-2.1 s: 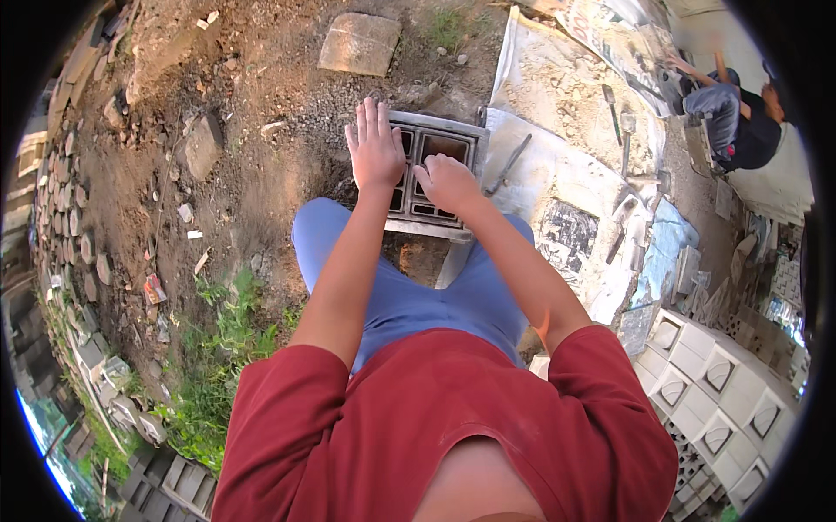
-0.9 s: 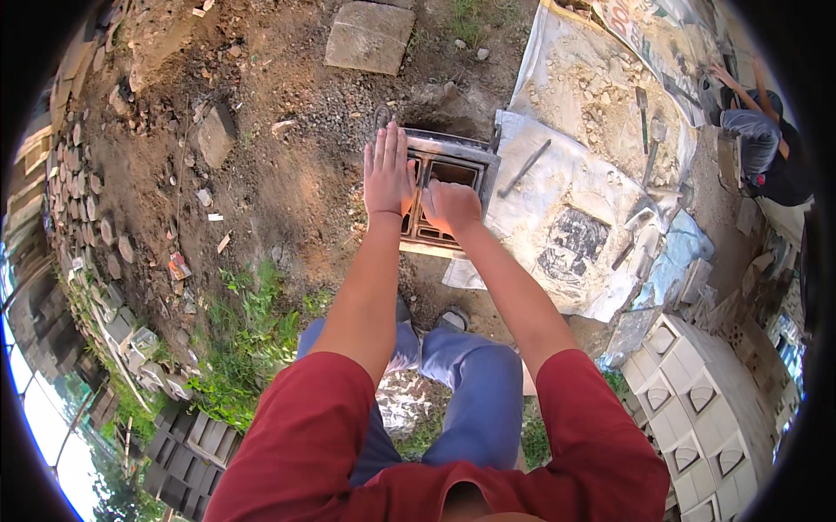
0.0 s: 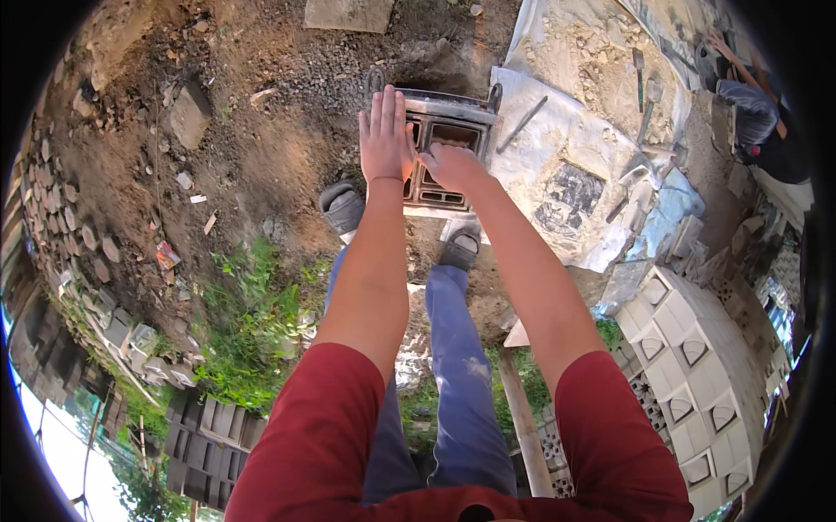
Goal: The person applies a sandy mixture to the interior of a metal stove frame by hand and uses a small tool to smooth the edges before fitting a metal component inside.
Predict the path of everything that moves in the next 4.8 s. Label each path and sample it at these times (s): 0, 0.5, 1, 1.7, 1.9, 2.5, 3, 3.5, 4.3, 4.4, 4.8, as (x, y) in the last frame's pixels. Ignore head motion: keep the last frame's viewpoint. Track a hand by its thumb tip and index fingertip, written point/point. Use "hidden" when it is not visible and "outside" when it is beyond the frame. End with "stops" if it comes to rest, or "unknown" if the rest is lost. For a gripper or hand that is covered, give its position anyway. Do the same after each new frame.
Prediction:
left hand: (409, 123)/(398, 91) (408, 126)/(399, 90) (408, 126)/(400, 90) (407, 127)/(401, 90) (409, 126)/(403, 89) (441, 202)/(399, 145) (441, 202)/(413, 123) (440, 204)/(414, 124) unknown

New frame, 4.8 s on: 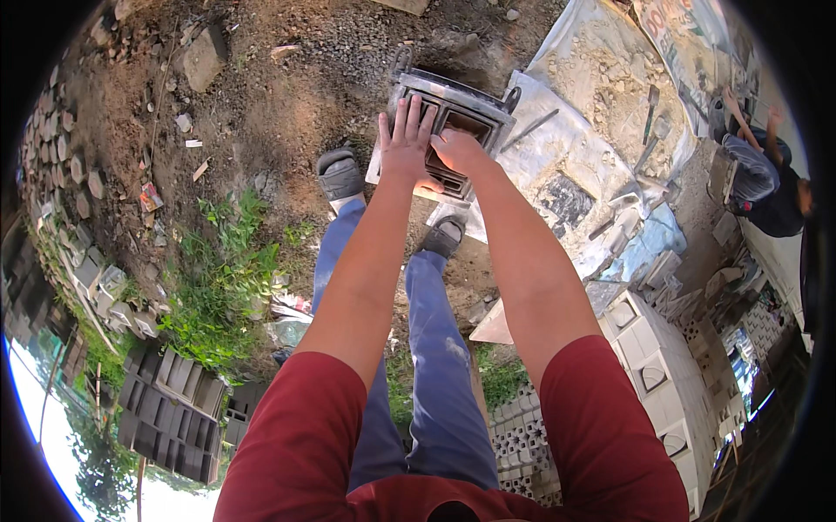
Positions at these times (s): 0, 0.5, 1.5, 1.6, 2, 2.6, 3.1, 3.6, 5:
square hollow metal insert: (462, 141) (454, 143) (454, 146) (457, 146) (463, 149) (457, 150) (459, 147) (459, 147) (476, 160)
right hand: (433, 142)/(438, 144) (426, 144)/(433, 147) (421, 144)/(438, 148) (422, 143)/(440, 147) (426, 143)/(445, 151) (428, 142)/(441, 154) (432, 142)/(439, 152) (432, 140)/(440, 151) (445, 150)/(456, 165)

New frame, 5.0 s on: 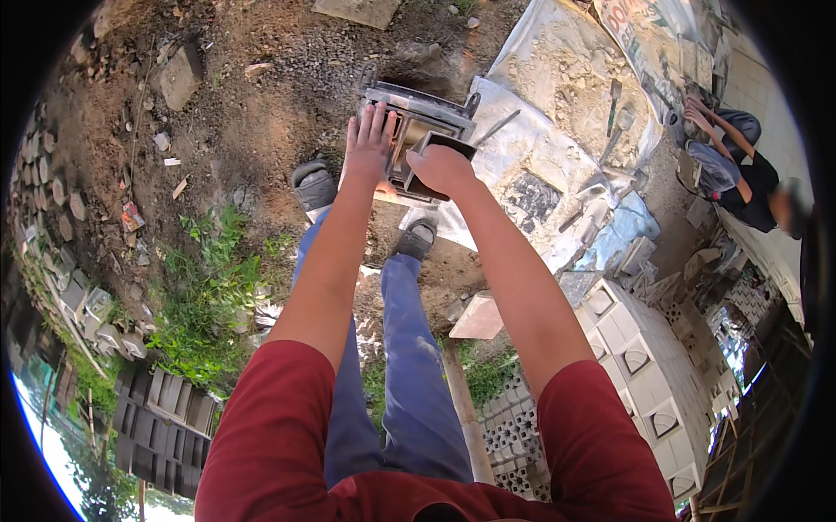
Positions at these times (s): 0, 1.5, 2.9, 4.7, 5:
square hollow metal insert: (441, 164) (482, 237) (469, 238) (459, 288) (465, 277)
right hand: (412, 157)/(423, 170) (467, 224)/(469, 239) (438, 252)/(451, 239) (437, 293)/(444, 299) (441, 283)/(447, 295)

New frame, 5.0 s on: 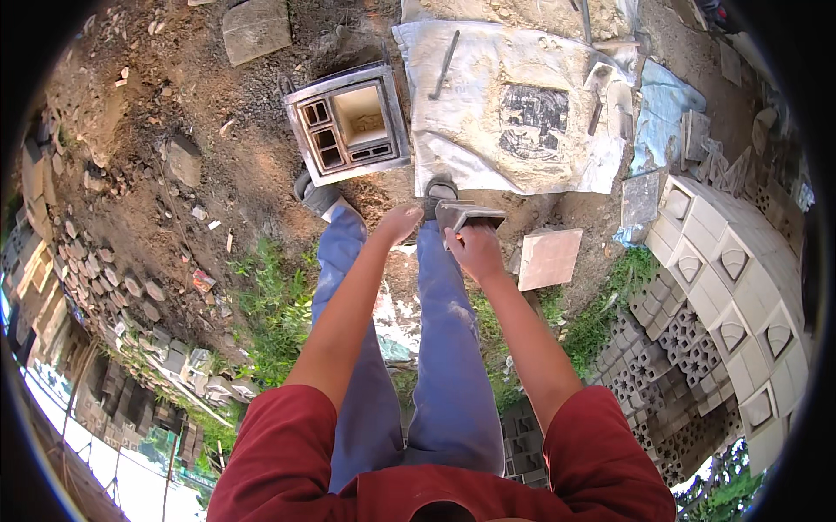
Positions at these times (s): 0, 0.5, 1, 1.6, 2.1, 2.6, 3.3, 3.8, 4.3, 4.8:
square hollow metal insert: (470, 218) (494, 174) (495, 96) (490, 59) stops
left hand: (422, 211)/(418, 211) (379, 161)/(377, 161) (387, 114)/(387, 111) (355, 179)/(355, 171) (363, 191)/(361, 186) (354, 194)/(351, 189) (355, 190)/(353, 187) (359, 186)/(357, 183) stops
right hand: (447, 233)/(462, 243) (469, 175)/(480, 188) (476, 91)/(484, 99) (427, 75)/(435, 52) (366, 114)/(343, 70) (374, 109)/(336, 68) (368, 95)/(336, 68) stops

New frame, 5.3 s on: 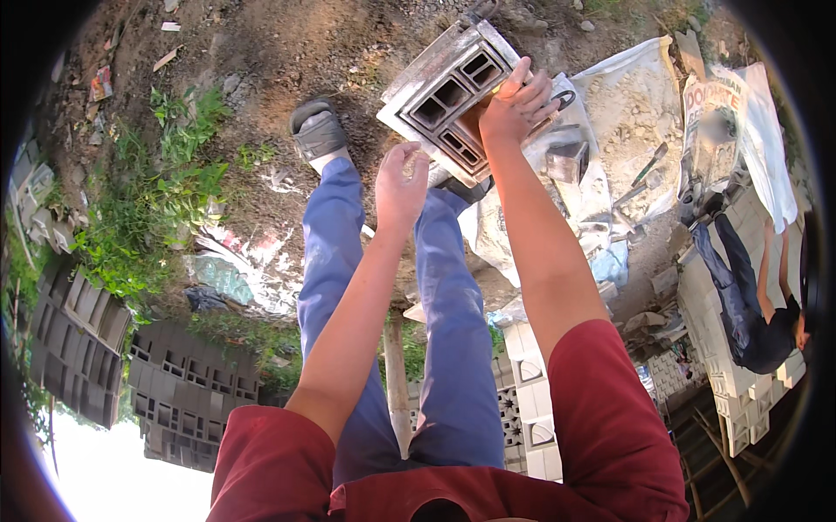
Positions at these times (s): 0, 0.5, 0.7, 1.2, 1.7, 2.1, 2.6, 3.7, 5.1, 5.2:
right hand: (501, 90)/(526, 61) (499, 88)/(526, 61) (498, 88)/(524, 61) (489, 103)/(522, 61) (478, 134)/(473, 129) (480, 127)/(480, 128) (483, 128)/(481, 129) (482, 105)/(507, 53) (503, 94)/(504, 54) (503, 94)/(504, 55)

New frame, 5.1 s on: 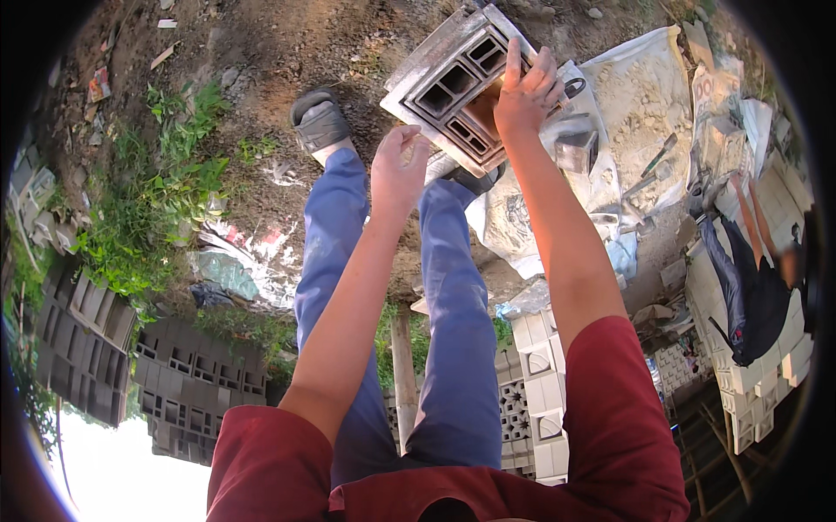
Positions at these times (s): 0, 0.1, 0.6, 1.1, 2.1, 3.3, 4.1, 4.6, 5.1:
left hand: (424, 141)/(416, 133) (424, 139)/(418, 132) (425, 134)/(417, 129) (428, 137)/(421, 131) (414, 118)/(410, 112) (435, 99)/(417, 52) (427, 110)/(406, 73) (529, 179)/(541, 162) (564, 190)/(562, 184)
right hand: (512, 81)/(513, 39) (512, 81)/(513, 39) (511, 84)/(512, 41) (508, 76)/(513, 37) (531, 162)/(536, 164) (527, 161)/(524, 160) (488, 118)/(486, 106) (537, 221)/(537, 214) (529, 180)/(534, 182)

